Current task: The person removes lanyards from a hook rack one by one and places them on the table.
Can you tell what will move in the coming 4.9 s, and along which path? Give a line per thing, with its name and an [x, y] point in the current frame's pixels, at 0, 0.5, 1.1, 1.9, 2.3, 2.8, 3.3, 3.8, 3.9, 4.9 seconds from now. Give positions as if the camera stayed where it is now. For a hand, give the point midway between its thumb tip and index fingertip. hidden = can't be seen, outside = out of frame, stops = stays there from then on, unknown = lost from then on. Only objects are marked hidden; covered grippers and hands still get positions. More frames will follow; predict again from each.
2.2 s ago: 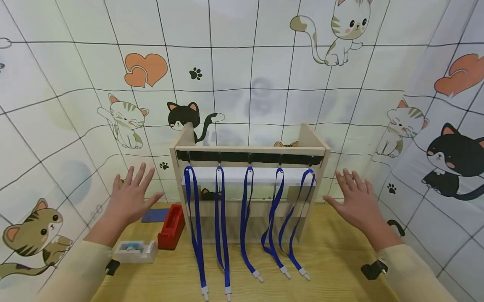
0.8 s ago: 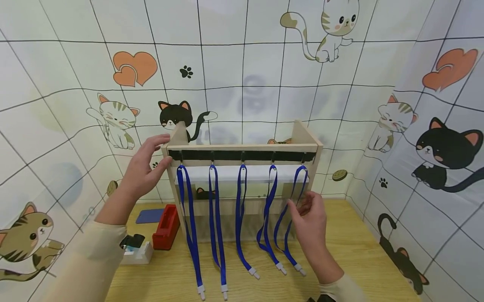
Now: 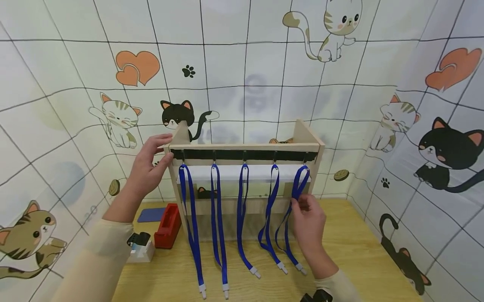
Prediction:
blue lanyard with white clip: [289, 213] [308, 217] [338, 197] [341, 195] [339, 208] [338, 223] [340, 231] [337, 232] stops
right hand: [298, 201] [325, 189] [347, 168] [347, 168] [340, 182] [336, 200] [334, 213] [331, 216] [331, 213] [303, 188]

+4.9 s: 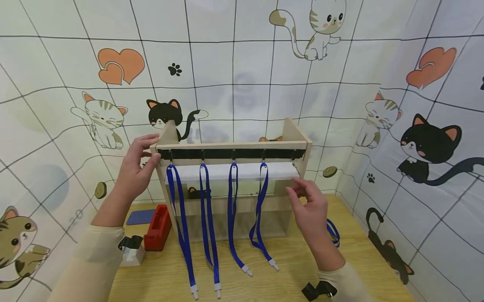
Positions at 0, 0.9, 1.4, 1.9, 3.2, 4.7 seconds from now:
blue lanyard with white clip: [259, 215] [257, 215] [257, 215] [263, 214] [328, 210] [326, 237]
right hand: [291, 185] [261, 172] [260, 173] [272, 173] [349, 163] [339, 199]

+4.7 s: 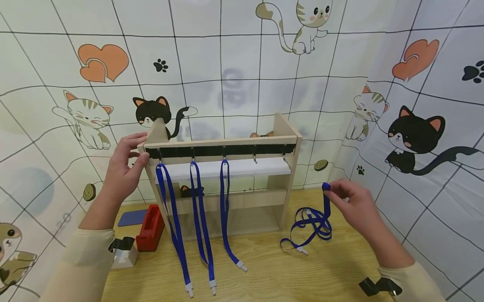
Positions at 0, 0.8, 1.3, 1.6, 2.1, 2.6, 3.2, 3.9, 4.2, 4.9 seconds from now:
blue lanyard with white clip: [315, 231] [313, 242] [308, 247] [307, 248] [305, 248] [309, 245] stops
right hand: [329, 193] [311, 213] [300, 226] [299, 231] [301, 233] [299, 223] [251, 191] [225, 172] [223, 172] [230, 175]

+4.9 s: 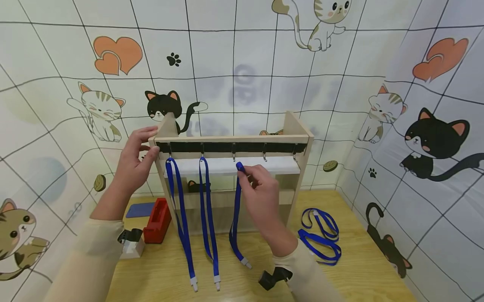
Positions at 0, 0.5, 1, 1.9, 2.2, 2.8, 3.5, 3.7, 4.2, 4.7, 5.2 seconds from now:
blue lanyard with white clip: [236, 216] [260, 216] [290, 214] [288, 219] [285, 228] [290, 249] [283, 258] [281, 258] stops
right hand: [240, 172] [270, 173] [311, 166] [301, 172] [299, 185] [305, 211] [283, 228] [275, 232] [268, 243] [269, 245] [266, 233]

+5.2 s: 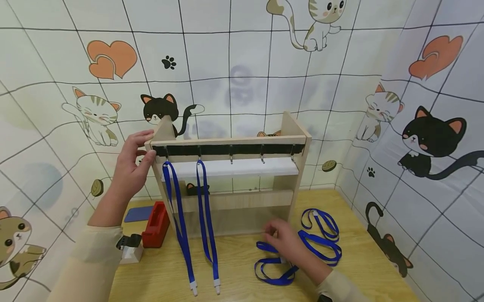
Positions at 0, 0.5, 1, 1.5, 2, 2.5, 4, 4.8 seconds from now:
blue lanyard with white clip: [206, 223] [206, 223] [206, 223] [204, 225] [203, 225] [209, 221] [233, 217] [246, 238]
right hand: [265, 235] [233, 200] [203, 176] [196, 176] [199, 177] [208, 176] [235, 176] [240, 197]

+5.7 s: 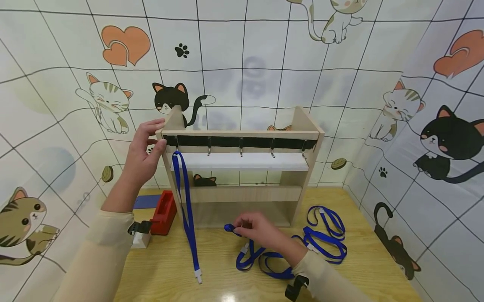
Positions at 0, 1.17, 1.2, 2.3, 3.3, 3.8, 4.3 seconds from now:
blue lanyard with white clip: [246, 252] [241, 257] [241, 257] [250, 231] stops
right hand: [237, 232] [238, 246] [238, 246] [189, 178] [167, 173] [171, 172] [183, 174]

